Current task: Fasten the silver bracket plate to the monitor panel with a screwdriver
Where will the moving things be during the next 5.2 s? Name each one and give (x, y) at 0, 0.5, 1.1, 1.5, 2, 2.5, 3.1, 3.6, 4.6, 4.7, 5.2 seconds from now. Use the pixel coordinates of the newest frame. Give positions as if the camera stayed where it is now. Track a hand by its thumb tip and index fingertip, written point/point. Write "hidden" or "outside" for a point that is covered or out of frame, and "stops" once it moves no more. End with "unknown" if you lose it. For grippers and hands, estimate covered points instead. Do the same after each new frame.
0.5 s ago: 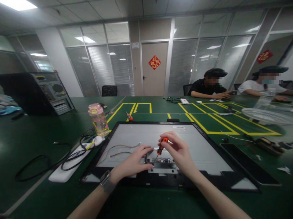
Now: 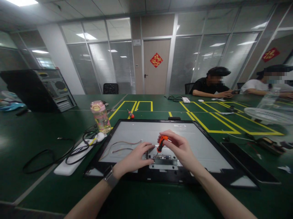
left hand: (153, 162)/(157, 147) (154, 162)/(157, 147) (150, 154)/(156, 146) (150, 151)/(153, 144) stops
right hand: (164, 142)/(160, 137) (165, 140)/(160, 135) (164, 143)/(159, 135) (164, 142)/(159, 134) (165, 142)/(158, 133) (162, 142)/(160, 134) (166, 142)/(160, 132) (165, 141)/(160, 132) (166, 141)/(161, 131) (164, 142)/(160, 133) (164, 142)/(160, 135)

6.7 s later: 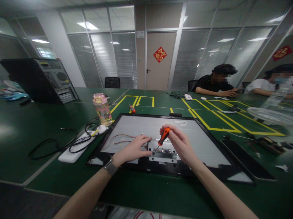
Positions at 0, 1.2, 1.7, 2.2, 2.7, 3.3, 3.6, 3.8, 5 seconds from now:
right hand: (169, 132)/(163, 129) (168, 133)/(163, 126) (166, 135)/(163, 129) (166, 136)/(164, 132) (167, 135)/(163, 133) (166, 134)/(163, 127) (168, 132)/(164, 125) (167, 134)/(163, 129) (168, 136)/(165, 137)

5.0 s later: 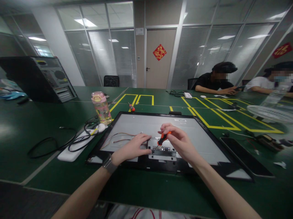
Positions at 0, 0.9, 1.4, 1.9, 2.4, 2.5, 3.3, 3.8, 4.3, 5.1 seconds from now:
orange and black screwdriver: (162, 139) (162, 139) (159, 134) (159, 134) (160, 134) (161, 134) (167, 129) (184, 133) hidden hidden
silver bracket plate: (163, 149) (163, 149) (163, 149) (163, 149) (163, 149) (163, 149) (163, 149) (163, 149) (162, 148) (160, 139)
left hand: (151, 152)/(152, 137) (151, 152)/(152, 138) (152, 151)/(153, 137) (151, 152)/(153, 138) (152, 151)/(153, 137) (152, 151)/(153, 137) (151, 152)/(152, 138) (149, 151)/(151, 137) (150, 151)/(151, 137) (149, 139)/(150, 130)
right hand: (168, 135)/(164, 135) (165, 135)/(162, 133) (161, 131)/(158, 120) (163, 130)/(160, 121) (165, 129)/(161, 122) (166, 129)/(160, 121) (173, 126)/(175, 113) (185, 134)/(182, 134) (175, 156)/(168, 140) (171, 143)/(169, 134)

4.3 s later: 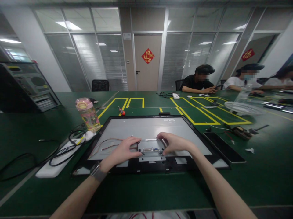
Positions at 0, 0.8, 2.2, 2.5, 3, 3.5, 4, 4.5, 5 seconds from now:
silver bracket plate: (152, 150) (150, 141) (152, 150) stops
left hand: (140, 154)/(141, 140) (140, 143)/(140, 133) (140, 155)/(144, 142) (141, 155)/(145, 144) (143, 155)/(145, 158) (143, 151)/(145, 154) (143, 154)/(146, 156) (144, 154)/(142, 159) (143, 154)/(142, 159)
right hand: (165, 155)/(158, 141) (161, 143)/(158, 135) (164, 154)/(157, 139) (165, 154)/(158, 142) (162, 139)/(162, 141) (163, 138)/(161, 140) (163, 138)/(161, 141) (163, 139)/(161, 141) (162, 145)/(161, 147)

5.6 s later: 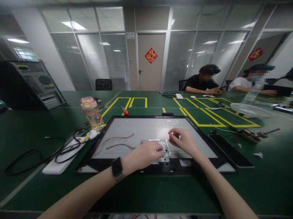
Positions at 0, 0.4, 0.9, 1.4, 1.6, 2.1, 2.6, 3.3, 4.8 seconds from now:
right hand: (171, 135)/(169, 136) (172, 134)/(170, 136) (173, 134)/(171, 135) (174, 135)/(171, 136) (173, 135)/(171, 136) (173, 135)/(171, 137) (173, 135)/(171, 136) (173, 135)/(171, 136) (179, 145)/(179, 142)

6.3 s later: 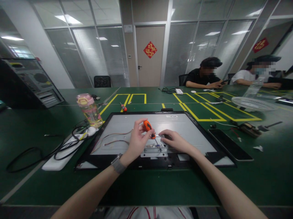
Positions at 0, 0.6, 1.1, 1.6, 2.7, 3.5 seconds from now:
orange and black screwdriver: (151, 131) (153, 132) (154, 134) (159, 130) (153, 134) (154, 135)
left hand: (153, 130)/(146, 121) (155, 133)/(149, 123) (157, 135)/(152, 124) (161, 130)/(165, 119) (151, 128)/(155, 122) (156, 132)/(158, 124)
right hand: (161, 139)/(158, 136) (161, 139)/(158, 136) (161, 139)/(158, 136) (159, 141)/(159, 138) (166, 152)/(159, 135) (166, 151)/(158, 135)

